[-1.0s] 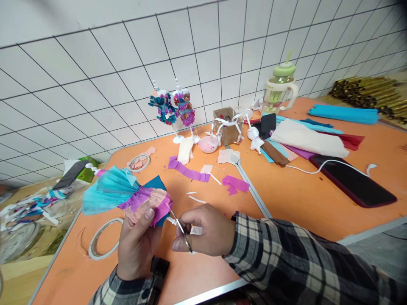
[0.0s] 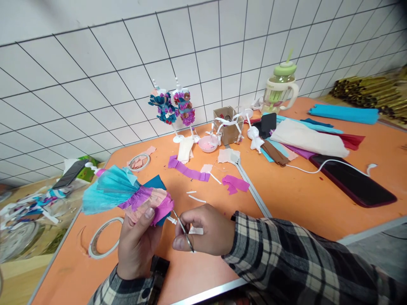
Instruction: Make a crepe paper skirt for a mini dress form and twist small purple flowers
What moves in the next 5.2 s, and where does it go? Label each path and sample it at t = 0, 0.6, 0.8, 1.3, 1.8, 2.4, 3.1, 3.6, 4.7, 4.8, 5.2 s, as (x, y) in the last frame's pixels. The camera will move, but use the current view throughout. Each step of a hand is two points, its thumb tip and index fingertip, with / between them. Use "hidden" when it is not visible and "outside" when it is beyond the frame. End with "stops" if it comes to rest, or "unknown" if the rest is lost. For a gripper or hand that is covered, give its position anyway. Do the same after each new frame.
small silver scissors: (183, 230) (183, 231) (181, 229) (180, 226) (182, 230) (183, 233) (182, 229) (182, 228) (185, 230) (185, 229) (200, 197)
left hand: (155, 207)/(156, 195) (156, 207)/(156, 195) (156, 207)/(156, 194) (155, 207)/(156, 195) (154, 207)/(155, 194) (153, 208)/(158, 198) (164, 209)/(160, 195) (165, 206)/(161, 196) (165, 207)/(160, 196) (164, 207)/(160, 196) (156, 209)/(152, 196)
right hand: (166, 251)/(181, 243) (167, 254)/(179, 244) (166, 251)/(181, 242) (166, 250)/(180, 242) (166, 253)/(176, 245) (170, 260)/(174, 232) (169, 251)/(180, 237) (169, 252)/(180, 239) (174, 248)/(176, 234) (175, 250)/(178, 232) (201, 213)/(203, 198)

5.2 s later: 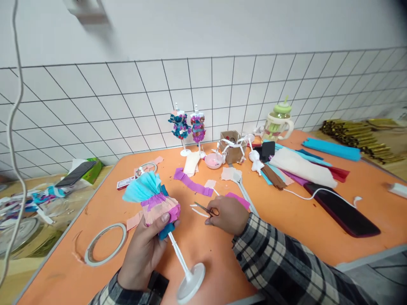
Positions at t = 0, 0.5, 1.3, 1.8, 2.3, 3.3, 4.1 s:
mini dress form with turquoise, peach and purple crepe paper dress: (156, 203) (155, 209) (169, 212) (159, 212) (161, 203) (167, 191) hidden
small silver scissors: (206, 210) (194, 218) stops
left hand: (171, 215)/(165, 203) (171, 219)/(167, 209) (180, 228)/(176, 217) (173, 225)/(168, 208) unknown
right hand: (204, 227)/(207, 212) (184, 216)/(185, 214) (178, 235)/(186, 231) (201, 211)/(198, 205) (177, 250)/(168, 253) (174, 237)/(174, 238) unknown

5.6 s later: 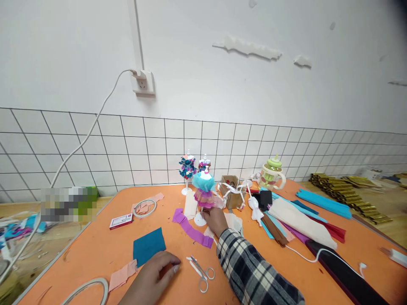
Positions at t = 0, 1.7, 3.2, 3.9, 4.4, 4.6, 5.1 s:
left hand: (179, 265)/(180, 268) (179, 269)/(181, 270) (175, 271)/(178, 244) (171, 267)/(174, 246) (143, 261)/(147, 259) (143, 261)/(147, 264) (150, 260)/(154, 248)

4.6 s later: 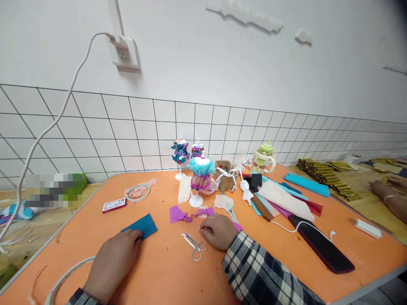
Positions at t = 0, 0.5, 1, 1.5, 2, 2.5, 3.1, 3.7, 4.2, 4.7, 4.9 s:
small silver scissors: (194, 246) (194, 246) (194, 246) (194, 246) (194, 246) (194, 246) (194, 246) (194, 246) (193, 244) (192, 242) (196, 235)
long purple crepe paper strip: (183, 216) (188, 214) (190, 219) (190, 219) (190, 219) (190, 219) (189, 228) (177, 244) (183, 246) (176, 233) (174, 235)
left hand: (137, 240)/(142, 242) (144, 239)/(148, 229) (157, 243)/(162, 232) (161, 243)/(165, 235) (163, 244)/(167, 237) (154, 242)/(160, 237) (180, 242)/(178, 213) (154, 223)/(159, 219) (173, 228)/(173, 254) (175, 231)/(177, 228) (172, 233)/(174, 227)
right hand: (203, 231)/(202, 231) (200, 227)/(199, 224) (209, 207)/(208, 201) (195, 196)/(196, 196) (197, 198)/(199, 194) (204, 198)/(203, 197) (194, 237)/(192, 235) (186, 268)/(187, 264) (182, 254)/(179, 231) (198, 226)/(199, 226) (206, 223)/(206, 220)

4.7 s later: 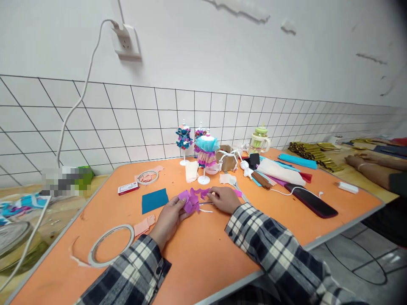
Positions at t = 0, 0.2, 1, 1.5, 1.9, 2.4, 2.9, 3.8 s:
small silver scissors: (207, 202) (208, 200) (209, 204) (218, 190) (213, 216) (215, 234) (211, 227) (215, 235)
long purple crepe paper strip: (190, 201) (189, 201) (179, 205) (169, 202) (186, 212) (195, 223) (195, 219) (197, 231)
left hand: (189, 198)/(190, 197) (188, 198)/(187, 196) (185, 204)/(178, 194) (174, 198)/(169, 192) (189, 212)/(188, 205) (199, 224)/(192, 212) (197, 221)/(188, 201) (203, 230)/(204, 231)
right hand: (208, 196)/(208, 197) (213, 195)/(213, 194) (220, 203)/(216, 203) (222, 195)/(219, 192) (217, 222)/(214, 228) (215, 245)/(212, 241) (215, 239)/(214, 239) (220, 239)/(214, 253)

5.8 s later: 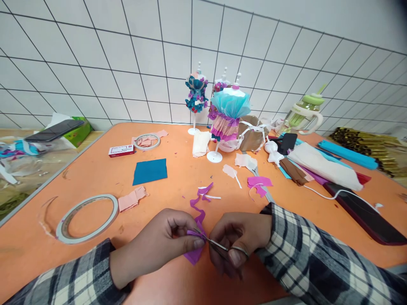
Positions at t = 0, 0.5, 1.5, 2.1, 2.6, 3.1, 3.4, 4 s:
small silver scissors: (219, 245) (216, 233) (218, 241) (218, 244) (216, 241) (218, 234) (219, 237) (219, 240)
long purple crepe paper strip: (195, 240) (191, 229) (193, 231) (197, 232) (195, 233) (191, 228) (193, 231) (195, 237)
left hand: (209, 244)/(202, 249) (201, 222)/(203, 224) (204, 231)/(200, 242) (210, 241)/(206, 253) (210, 237)/(204, 250) (200, 218)/(198, 229) (203, 226)/(199, 240) (202, 231)/(201, 239)
right hand: (233, 268)/(221, 275) (224, 257)/(215, 250) (234, 267)/(211, 268) (234, 271)/(214, 275) (229, 266)/(217, 267) (228, 257)/(207, 260) (231, 261)/(208, 266) (232, 265)/(208, 267)

